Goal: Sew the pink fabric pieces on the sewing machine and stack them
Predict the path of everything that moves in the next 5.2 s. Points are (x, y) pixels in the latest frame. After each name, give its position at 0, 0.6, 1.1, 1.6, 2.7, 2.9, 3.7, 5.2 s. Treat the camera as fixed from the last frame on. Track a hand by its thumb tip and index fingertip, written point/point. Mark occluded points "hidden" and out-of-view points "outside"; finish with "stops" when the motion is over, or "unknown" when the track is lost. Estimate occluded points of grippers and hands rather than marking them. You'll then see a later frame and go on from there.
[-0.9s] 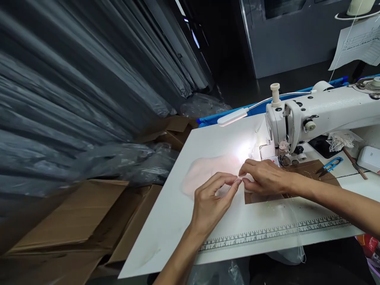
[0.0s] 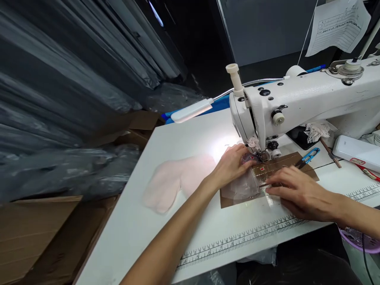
sheer pink fabric piece: (246, 179) (244, 181) (241, 177) (245, 182) (252, 174) (253, 173) (250, 173) (247, 179)
left hand: (255, 160)/(253, 157) (249, 155)/(251, 160) (239, 146)/(239, 149) (244, 170)/(246, 168) (253, 160)/(256, 156) (253, 158)/(256, 156) (250, 161)/(256, 161) (251, 178)/(249, 181)

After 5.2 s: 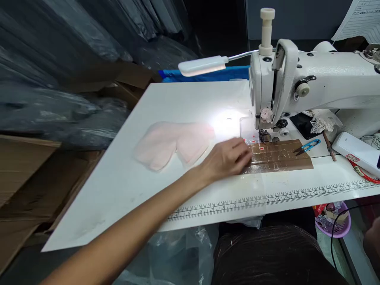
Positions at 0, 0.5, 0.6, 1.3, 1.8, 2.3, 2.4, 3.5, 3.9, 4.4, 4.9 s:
sheer pink fabric piece: (246, 154) (249, 155) (250, 155) (255, 157) (253, 156) (250, 157) (251, 156) (255, 152) (255, 150) (255, 153) (256, 158)
left hand: (251, 154)/(247, 157) (253, 149)/(251, 143) (257, 148)/(255, 144) (257, 150)/(260, 150) (269, 168)/(263, 150) (261, 155)/(261, 155) (256, 153)/(259, 155) (257, 154)/(255, 146) (255, 154)/(253, 145) (257, 154)/(255, 145) (258, 159)/(259, 160)

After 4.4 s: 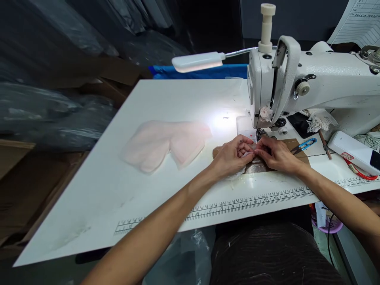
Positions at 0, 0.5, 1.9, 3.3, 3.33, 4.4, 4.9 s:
sheer pink fabric piece: (252, 152) (254, 157) (255, 168) (249, 157) (249, 157) (239, 157) (243, 158)
left hand: (254, 153)/(252, 145) (256, 159)/(257, 160) (245, 183)/(239, 193) (242, 145)/(243, 137) (242, 146)/(245, 137) (262, 173)/(259, 176) (257, 210)/(249, 217)
right hand: (256, 150)/(260, 151) (263, 148)/(267, 151) (269, 145)/(269, 154) (267, 150)/(267, 154) (267, 150)/(267, 153) (270, 158)/(256, 153) (265, 156)/(256, 153)

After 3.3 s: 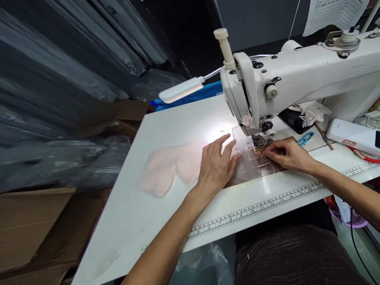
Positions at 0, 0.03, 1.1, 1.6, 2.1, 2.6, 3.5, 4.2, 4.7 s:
sheer pink fabric piece: (248, 163) (248, 164) (238, 165) (244, 165) stops
left hand: (238, 153)/(238, 145) (239, 154)/(240, 145) (262, 177)/(260, 180) (260, 215)/(255, 223) (236, 192)/(239, 194) (237, 239)/(243, 246) outside (218, 197)/(223, 201) (236, 233)/(234, 251)
right hand: (264, 153)/(265, 156) (263, 153)/(265, 156) (268, 160)/(254, 158) (264, 159)/(255, 158) (264, 161)/(250, 160) (261, 169)/(248, 165) (261, 170)/(248, 165) (261, 188)/(252, 192) (261, 190)/(252, 194)

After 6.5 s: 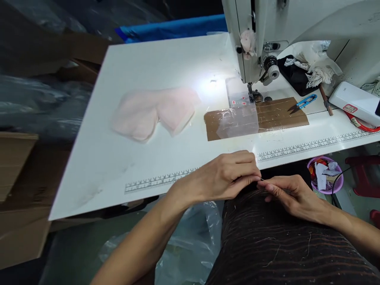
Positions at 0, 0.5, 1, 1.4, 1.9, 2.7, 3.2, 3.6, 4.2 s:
sheer pink fabric piece: (237, 123) (239, 123) (234, 124) (233, 124) (234, 124) (231, 125) stops
left hand: (256, 174)/(255, 183) (244, 144)/(262, 145) (258, 169)/(268, 142) (257, 181)/(265, 134) (255, 178)/(264, 132) (266, 154)/(270, 150) (263, 150)/(269, 148) (261, 147)/(269, 145) (260, 147)/(266, 148)
right hand: (265, 187)/(259, 200) (280, 158)/(265, 157) (262, 179)/(263, 195) (271, 171)/(268, 166) (279, 176)/(275, 180) (327, 131)/(320, 143) (281, 186)/(288, 195) (261, 162)/(261, 161) (286, 239)/(291, 259)

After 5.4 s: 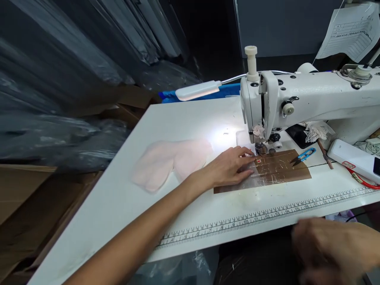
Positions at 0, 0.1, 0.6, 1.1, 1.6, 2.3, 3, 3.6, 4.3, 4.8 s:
sheer pink fabric piece: (242, 174) (241, 171) (242, 170) (246, 166) (245, 163) (246, 165) (248, 166) (251, 166) stops
left hand: (252, 169)/(256, 161) (251, 155)/(252, 152) (244, 139)/(249, 140) (253, 188)/(254, 186) (250, 182)/(253, 185) (251, 183)/(253, 185) (254, 185)/(255, 187) (250, 173)/(252, 166) (253, 162)/(256, 151) (252, 162)/(257, 152)
right hand: (300, 274)/(307, 272) (313, 268)/(321, 267) (263, 169)/(251, 170) (266, 161)/(255, 158) (266, 163)/(254, 162) (266, 165)/(254, 162) (270, 161)/(256, 160) (268, 171)/(256, 174) (268, 168)/(255, 166) (267, 167)/(254, 166)

